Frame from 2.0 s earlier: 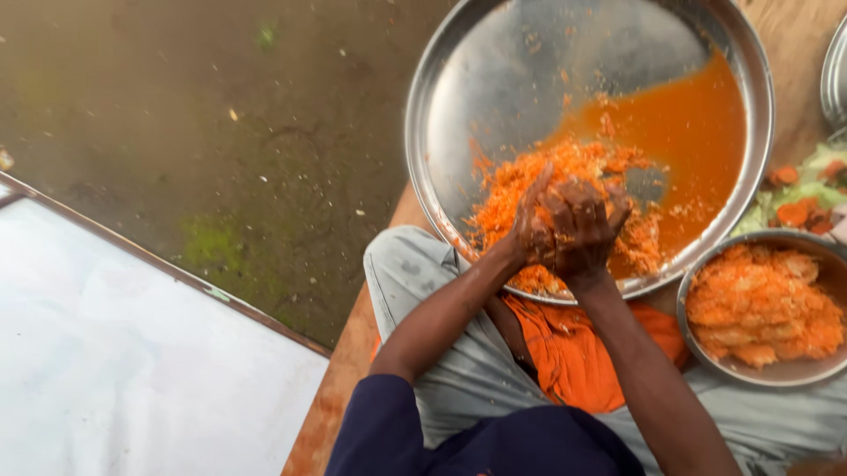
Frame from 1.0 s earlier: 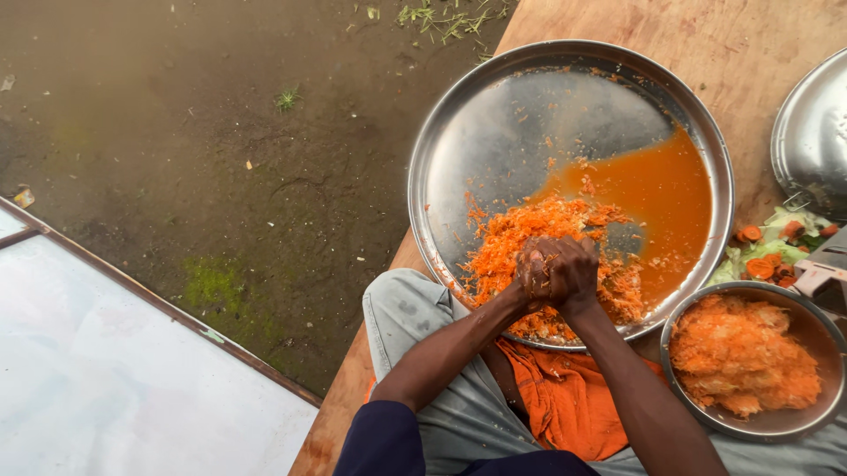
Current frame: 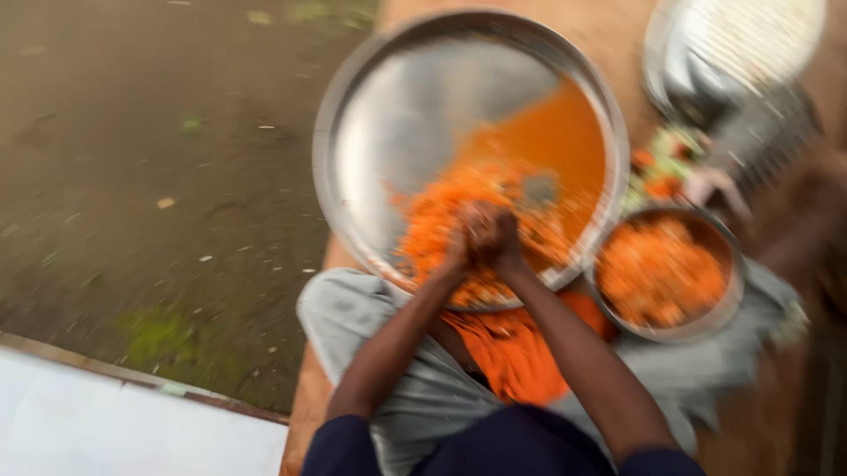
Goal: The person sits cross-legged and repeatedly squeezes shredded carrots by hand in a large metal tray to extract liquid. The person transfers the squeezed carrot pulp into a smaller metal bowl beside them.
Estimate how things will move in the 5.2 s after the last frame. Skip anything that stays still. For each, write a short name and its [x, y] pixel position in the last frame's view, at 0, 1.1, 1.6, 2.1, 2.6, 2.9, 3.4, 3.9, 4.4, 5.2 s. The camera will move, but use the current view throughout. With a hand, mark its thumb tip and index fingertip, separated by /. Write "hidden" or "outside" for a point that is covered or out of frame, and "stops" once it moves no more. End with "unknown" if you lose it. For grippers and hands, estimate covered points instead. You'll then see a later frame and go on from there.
handful of shredded carrot: [482, 233] [665, 238] hidden hidden hidden hidden hidden hidden hidden hidden
handful of shredded carrot: hidden hidden hidden hidden [481, 218] [489, 212] [471, 211] [502, 207] [487, 228] [485, 237]
left hand: [471, 211]/[494, 215] [636, 238]/[649, 233] [600, 246]/[615, 236] [417, 198]/[407, 188] [477, 187]/[480, 181] [475, 183]/[475, 179] [456, 185]/[455, 184] [468, 178]/[485, 184] [465, 200]/[496, 206] [468, 199]/[495, 209]
right hand: [471, 224]/[475, 218] [690, 245]/[690, 230] [678, 244]/[680, 228] [537, 215]/[557, 196] [495, 229]/[497, 197] [491, 232]/[507, 187] [459, 239]/[460, 215] [522, 203]/[516, 194] [480, 238]/[482, 221] [461, 243]/[477, 226]

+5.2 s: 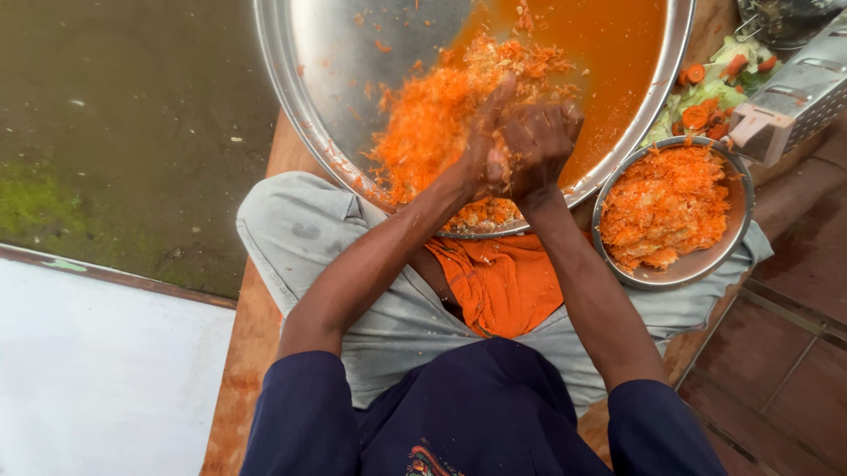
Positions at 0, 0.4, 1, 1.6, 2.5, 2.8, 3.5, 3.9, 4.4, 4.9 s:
handful of shredded carrot: [512, 143] [504, 123] [506, 127] [545, 125] [514, 133] [518, 131] [536, 123] [524, 157] [518, 134] [572, 122]
left hand: [501, 83]/[529, 103] [495, 80]/[529, 97] [482, 82]/[539, 91] [495, 81]/[532, 87] [520, 93]/[540, 100] [513, 85]/[539, 99] [496, 78]/[540, 108] [500, 109]/[522, 124] [494, 106]/[515, 119] [577, 152]/[565, 93]
right hand: [487, 150]/[503, 124] [487, 114]/[499, 117] [495, 151]/[517, 100] [584, 122]/[552, 93] [481, 106]/[501, 121] [481, 109]/[499, 117] [515, 129]/[518, 105] [497, 148]/[511, 123] [508, 135]/[515, 107] [612, 119]/[591, 93]

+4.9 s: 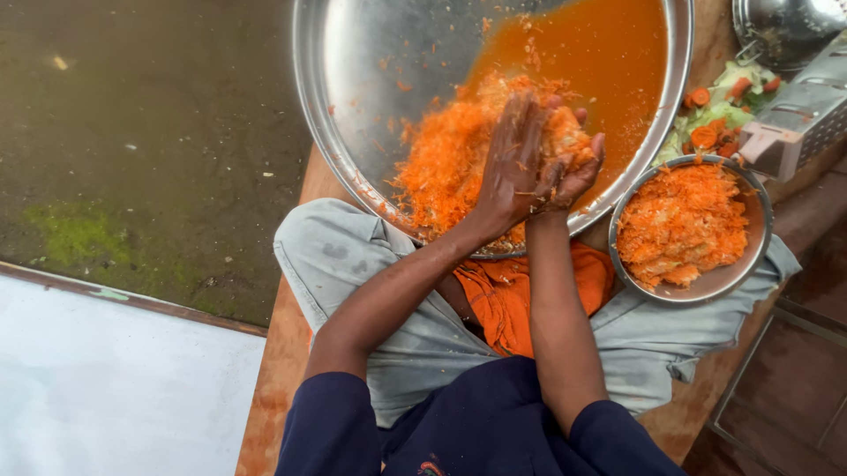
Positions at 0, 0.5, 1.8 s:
handful of shredded carrot: [562, 139] [516, 154] [498, 154]
left hand: [568, 165]/[555, 113] [487, 116]/[522, 106] [518, 147]/[526, 132]
right hand: [601, 136]/[579, 112] [495, 154]/[509, 120] [460, 130]/[485, 145]

